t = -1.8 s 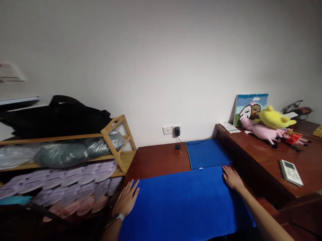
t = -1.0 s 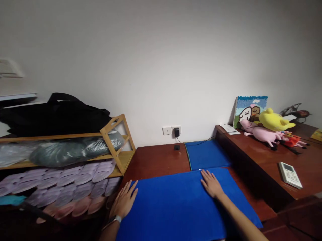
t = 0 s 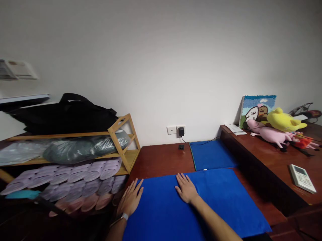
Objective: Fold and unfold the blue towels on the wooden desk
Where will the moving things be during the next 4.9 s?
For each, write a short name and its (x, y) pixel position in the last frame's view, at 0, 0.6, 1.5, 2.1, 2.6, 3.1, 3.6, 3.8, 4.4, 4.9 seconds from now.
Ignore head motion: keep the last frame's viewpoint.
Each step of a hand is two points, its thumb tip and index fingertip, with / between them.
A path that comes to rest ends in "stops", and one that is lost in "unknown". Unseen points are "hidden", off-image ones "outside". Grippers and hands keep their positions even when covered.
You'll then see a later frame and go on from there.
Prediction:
left hand: (142, 188)/(141, 179) (141, 187)/(141, 179) (141, 187)/(141, 179) (141, 195)/(143, 184) (148, 212)/(149, 198) (147, 210)/(148, 196) unknown
right hand: (175, 186)/(175, 175) (231, 177)/(227, 169) (212, 180)/(210, 172) (193, 189)/(192, 177) (181, 207)/(184, 190) (244, 197)/(243, 187) (174, 216)/(177, 196) (190, 213)/(193, 194) (243, 199)/(245, 187) (208, 193)/(208, 181)

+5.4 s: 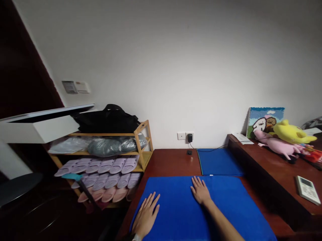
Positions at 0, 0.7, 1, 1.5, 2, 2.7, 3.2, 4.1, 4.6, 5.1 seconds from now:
left hand: (158, 205)/(160, 194) (157, 184)/(157, 178) (156, 186)/(154, 178) (155, 186)/(155, 178) (153, 186)/(154, 178) (151, 186)/(152, 178) stops
right hand: (191, 187)/(192, 178) (231, 185)/(232, 178) (233, 188)/(231, 180) (189, 186)/(188, 178) (228, 183)/(227, 176) (235, 184)/(235, 177) (178, 190)/(179, 178) (233, 185)/(233, 178) (216, 180)/(215, 174) (195, 186)/(195, 177)

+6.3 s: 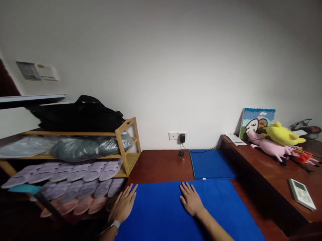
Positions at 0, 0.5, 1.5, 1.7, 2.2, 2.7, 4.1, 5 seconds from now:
left hand: (134, 194)/(136, 184) (134, 193)/(136, 184) (143, 215)/(145, 200) (144, 215)/(145, 200) (143, 213)/(145, 198) (143, 213)/(145, 198) (129, 207)/(131, 199) (135, 194)/(136, 184)
right hand: (180, 195)/(179, 184) (225, 188)/(226, 181) (184, 203)/(186, 190) (223, 198)/(224, 189) (171, 220)/(175, 200) (219, 226)/(218, 208) (224, 188)/(226, 180) (213, 187)/(212, 178)

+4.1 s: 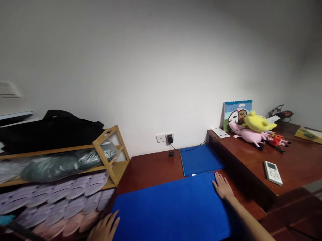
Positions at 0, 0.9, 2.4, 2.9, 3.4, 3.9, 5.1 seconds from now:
blue towel: (175, 211) (175, 211) (175, 211) (175, 211) (175, 211) (175, 211) outside
left hand: (119, 218)/(121, 210) (125, 204)/(125, 194) (125, 204)/(126, 194) (124, 203)/(125, 194) (177, 206)/(181, 201) (240, 224)/(245, 219) outside
right hand: (213, 181)/(215, 173) (202, 182)/(202, 173) (167, 195)/(169, 184) (216, 181)/(216, 173) (218, 177)/(215, 173) (218, 177)/(215, 173) (126, 192)/(120, 194)

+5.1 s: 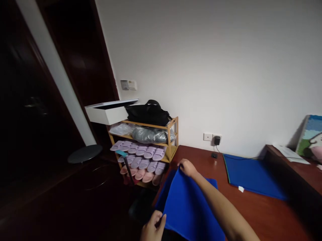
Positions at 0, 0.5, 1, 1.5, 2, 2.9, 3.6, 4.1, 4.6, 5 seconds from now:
blue towel: (189, 208) (184, 206) (182, 204) (190, 201) (226, 229) outside (208, 204) (206, 200) (203, 203) (203, 201)
right hand: (181, 167)/(177, 166) (173, 173)/(169, 172) (173, 169)/(171, 170) (208, 160)/(206, 160) (262, 176)/(253, 172) outside (222, 177)/(218, 178) (202, 179)/(198, 174) (222, 197)/(220, 187) (222, 187)/(223, 179)

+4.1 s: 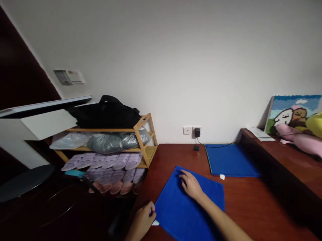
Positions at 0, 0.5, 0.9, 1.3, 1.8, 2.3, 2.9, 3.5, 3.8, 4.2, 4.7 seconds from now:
left hand: (150, 213)/(154, 213) (145, 233)/(148, 236) (165, 218)/(169, 208) (170, 218)/(173, 203) (191, 191)/(191, 183) (196, 181)/(194, 173) (174, 179)/(171, 171) (176, 176)/(175, 167) (203, 183)/(201, 174) (173, 179)/(170, 171) (170, 178)/(167, 170)
right hand: (184, 182)/(179, 176) (206, 195)/(203, 184) (205, 184)/(206, 175) (204, 184)/(206, 174) (204, 184)/(207, 174) (205, 184)/(206, 174) (203, 183)/(205, 173) stops

